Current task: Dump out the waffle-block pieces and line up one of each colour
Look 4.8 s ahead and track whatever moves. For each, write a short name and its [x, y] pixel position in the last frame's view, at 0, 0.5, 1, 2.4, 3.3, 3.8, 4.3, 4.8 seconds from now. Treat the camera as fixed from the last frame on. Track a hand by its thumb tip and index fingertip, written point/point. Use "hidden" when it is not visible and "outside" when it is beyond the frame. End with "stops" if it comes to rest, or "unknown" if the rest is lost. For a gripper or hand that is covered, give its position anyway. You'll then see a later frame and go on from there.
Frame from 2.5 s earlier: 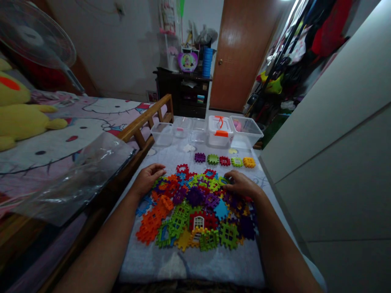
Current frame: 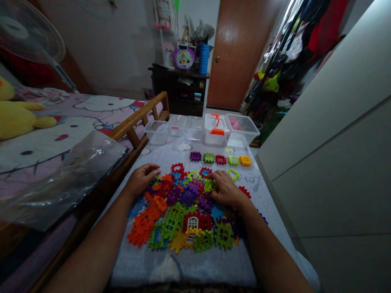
lime green frame waffle block: [233, 174] [233, 174] [233, 174] [233, 173] [233, 160] [233, 160] hidden hidden
lime green waffle block: [208, 186] [212, 183] [232, 173] [232, 171] [233, 159] stops
right hand: [212, 192]/[208, 182] [216, 187]/[214, 178] [235, 179]/[234, 170] [231, 177]/[234, 168] [235, 165]/[232, 155] [236, 166]/[232, 155] [219, 171]/[215, 164] [209, 176]/[207, 170]

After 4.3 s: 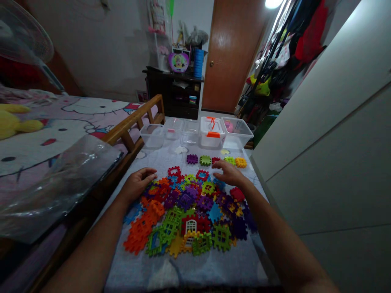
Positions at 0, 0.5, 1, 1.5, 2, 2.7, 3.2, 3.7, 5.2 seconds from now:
red frame waffle block: [203, 175] [204, 174] [224, 174] [224, 175] [224, 175] [224, 175] [224, 175] [224, 176] [217, 161]
solid red waffle block: [237, 194] [237, 194] [237, 194] [237, 193] [239, 184] [239, 182] [226, 172] [224, 174] [217, 159]
right hand: [215, 173]/[212, 167] [206, 178]/[204, 172] [226, 179]/[225, 169] [239, 198]/[235, 187] [242, 183]/[242, 181] [236, 186]/[239, 180] [224, 178]/[224, 170] [223, 179]/[225, 175] [218, 166]/[217, 158]

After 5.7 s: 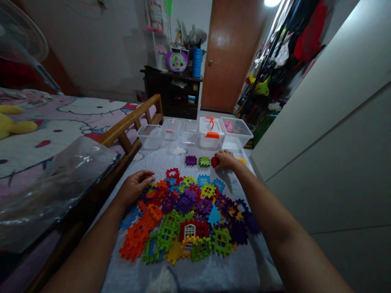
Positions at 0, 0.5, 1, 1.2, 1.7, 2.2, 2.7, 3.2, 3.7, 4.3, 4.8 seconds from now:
light blue window waffle block: [203, 180] [203, 180] [203, 180] [203, 180] [202, 179] [212, 173] [228, 180] [223, 182] [222, 182] [228, 181] [228, 180]
light blue frame waffle block: [218, 186] [218, 186] [218, 186] [218, 186] [218, 186] [218, 186] [218, 186] [219, 185] [220, 186] [226, 183] [227, 183]
right hand: [216, 169]/[215, 158] [216, 168]/[215, 160] [216, 168]/[216, 161] [216, 168]/[215, 156] [207, 178]/[206, 177] [219, 171]/[217, 171] [232, 186]/[229, 182] [220, 190]/[220, 179] [221, 183]/[222, 180] [230, 183]/[230, 181] [231, 187]/[227, 174]

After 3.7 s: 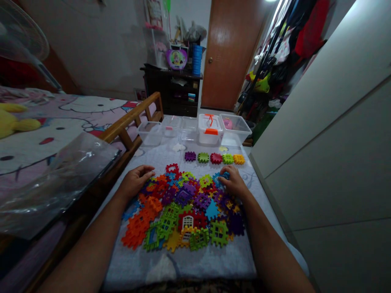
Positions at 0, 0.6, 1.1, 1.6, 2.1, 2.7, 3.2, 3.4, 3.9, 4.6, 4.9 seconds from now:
light blue window waffle block: [220, 177] [226, 176] [226, 176] [225, 176] [220, 174] [209, 175] [176, 154] stops
light blue frame waffle block: [218, 181] [224, 178] [225, 178] [225, 179] [220, 177] [209, 177] [177, 156] [178, 156] [180, 157] hidden hidden
left hand: [156, 173]/[154, 171] [156, 173]/[154, 171] [158, 172]/[155, 170] [161, 174]/[161, 173] [199, 179]/[203, 170] [204, 181]/[207, 172] [172, 160]/[176, 151] [172, 161]/[178, 152] [172, 162]/[177, 157] [168, 161]/[172, 148] [163, 169]/[169, 167]
right hand: [219, 178]/[220, 175] [228, 178]/[228, 176] [229, 182]/[225, 169] [229, 183]/[224, 168] [223, 181]/[221, 165] [214, 183]/[214, 162] [225, 179]/[224, 171] stops

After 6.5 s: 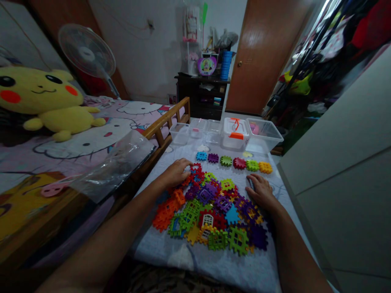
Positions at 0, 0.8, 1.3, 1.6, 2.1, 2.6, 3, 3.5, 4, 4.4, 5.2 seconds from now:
solid orange waffle block: [168, 209] [168, 209] [168, 209] [175, 202] [178, 202] [182, 200] [185, 198] [189, 196] [189, 196] [189, 196] [190, 192]
orange window waffle block: [178, 197] [178, 200] [190, 179] [191, 178] [191, 178] [191, 178] [191, 178] [190, 176] [187, 176] [190, 181] [183, 178]
left hand: [189, 173]/[193, 168] [176, 197]/[182, 196] [193, 177]/[196, 169] [180, 207]/[181, 189] [178, 206]/[185, 193] [183, 192]/[185, 189] [194, 199]/[194, 196] [190, 179]/[190, 173] [191, 174]/[191, 173] [191, 186]/[196, 181] [192, 203]/[193, 191]

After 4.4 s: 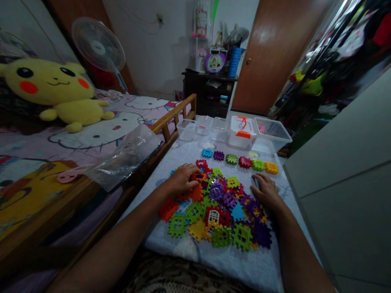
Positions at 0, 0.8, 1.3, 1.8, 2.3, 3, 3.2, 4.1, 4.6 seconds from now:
solid orange waffle block: [196, 192] [196, 187] [195, 183] [199, 171] [195, 164] [192, 156] [191, 156] hidden hidden
left hand: [197, 182]/[202, 177] [197, 197]/[199, 186] [196, 190]/[200, 177] [202, 174]/[197, 164] [197, 168]/[193, 155] [190, 162]/[195, 150] [189, 162]/[194, 151] unknown

